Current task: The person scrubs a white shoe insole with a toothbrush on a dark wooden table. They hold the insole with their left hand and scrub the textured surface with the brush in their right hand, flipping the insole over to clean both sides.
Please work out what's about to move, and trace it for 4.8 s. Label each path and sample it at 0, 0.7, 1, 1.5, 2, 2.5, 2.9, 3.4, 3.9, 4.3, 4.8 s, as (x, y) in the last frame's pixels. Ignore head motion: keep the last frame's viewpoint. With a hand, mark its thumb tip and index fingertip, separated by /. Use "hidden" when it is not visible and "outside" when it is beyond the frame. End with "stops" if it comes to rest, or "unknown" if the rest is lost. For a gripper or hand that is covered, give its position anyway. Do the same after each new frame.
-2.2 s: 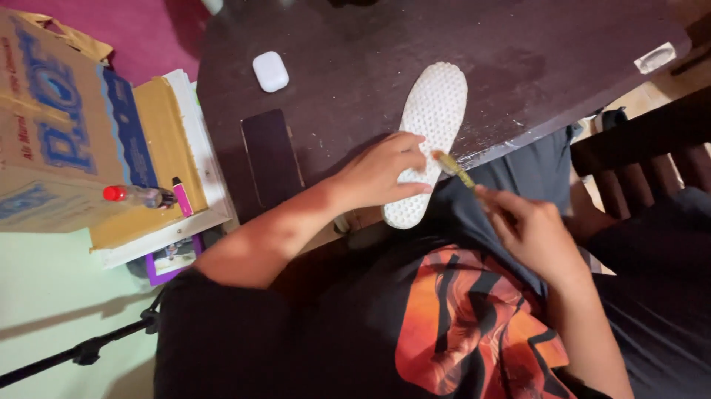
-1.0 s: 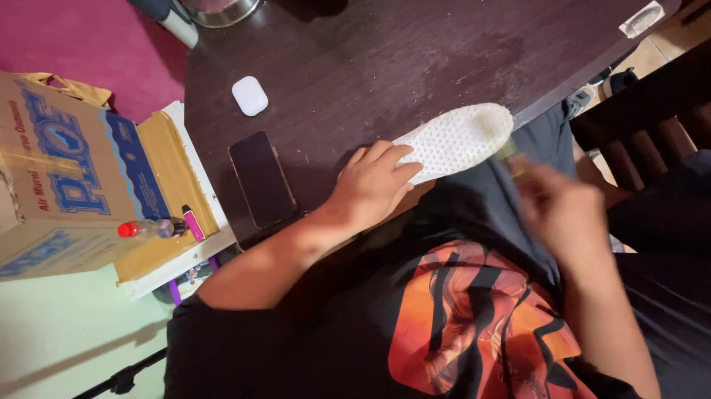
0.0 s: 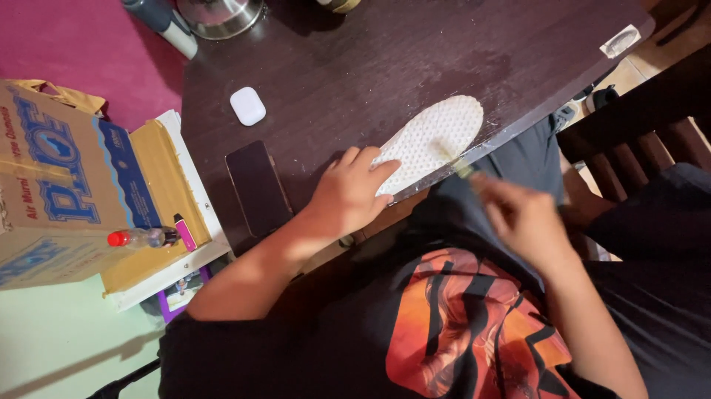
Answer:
white shoe insole: (417, 150) (423, 149) (424, 148) (423, 145) (421, 150) (426, 149) (426, 146) (437, 153) (438, 153) (432, 145) (430, 148)
yellow toothbrush: (468, 174) (487, 136) (479, 132) (403, 164) (399, 153) (444, 130) (458, 147) (495, 161) (482, 165) (523, 145) (490, 166)
left hand: (388, 198)/(394, 168) (400, 199)/(396, 169) (399, 222)/(395, 178) (392, 256)/(396, 193) (391, 262)/(396, 195) (394, 261)/(398, 195) (397, 254)/(396, 191) (396, 258)/(395, 194) (396, 254)/(393, 193) (391, 212)/(395, 178) (387, 206)/(392, 185)
right hand: (484, 201)/(473, 185) (501, 170)/(484, 147) (488, 159)/(479, 142) (446, 158)/(422, 152) (438, 148)/(418, 143) (478, 137)/(458, 129) (483, 168)/(468, 153) (508, 194)/(502, 174) (496, 195)/(492, 177) (520, 179)/(523, 166) (507, 195)/(504, 171)

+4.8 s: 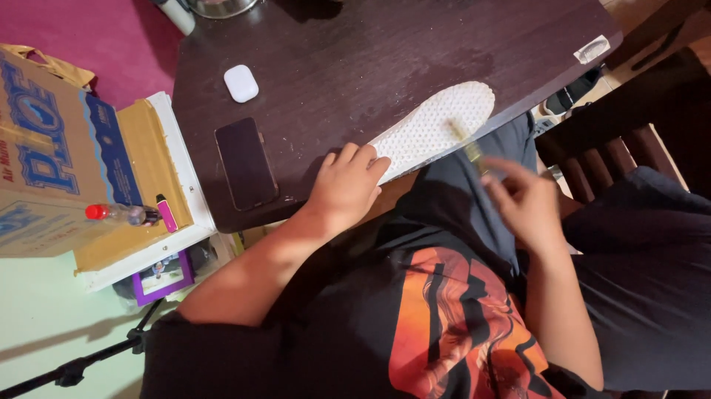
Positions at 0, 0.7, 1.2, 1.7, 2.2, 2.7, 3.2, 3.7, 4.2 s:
white shoe insole: (420, 135) (419, 137) (424, 133) (421, 133) (438, 135) (438, 132) (437, 133) (433, 134) (418, 132)
yellow toothbrush: (474, 156) (475, 154) (439, 179) (485, 148) (471, 165) (439, 177) (424, 175) (499, 138) (456, 167)
left hand: (375, 190)/(382, 169) (371, 190)/(380, 169) (370, 191)/(379, 167) (377, 189)/(382, 162) (380, 180)/(388, 165) (380, 176)/(388, 166) (384, 164)/(395, 150) (377, 164)/(394, 152) (375, 160)/(387, 139)
right hand: (489, 184)/(488, 162) (471, 185)/(470, 164) (457, 201)/(452, 184) (480, 182)/(483, 167) (473, 201)/(472, 178) (457, 205)/(453, 185) (439, 204)/(434, 187) (494, 177)/(494, 155) (468, 196)/(467, 174)

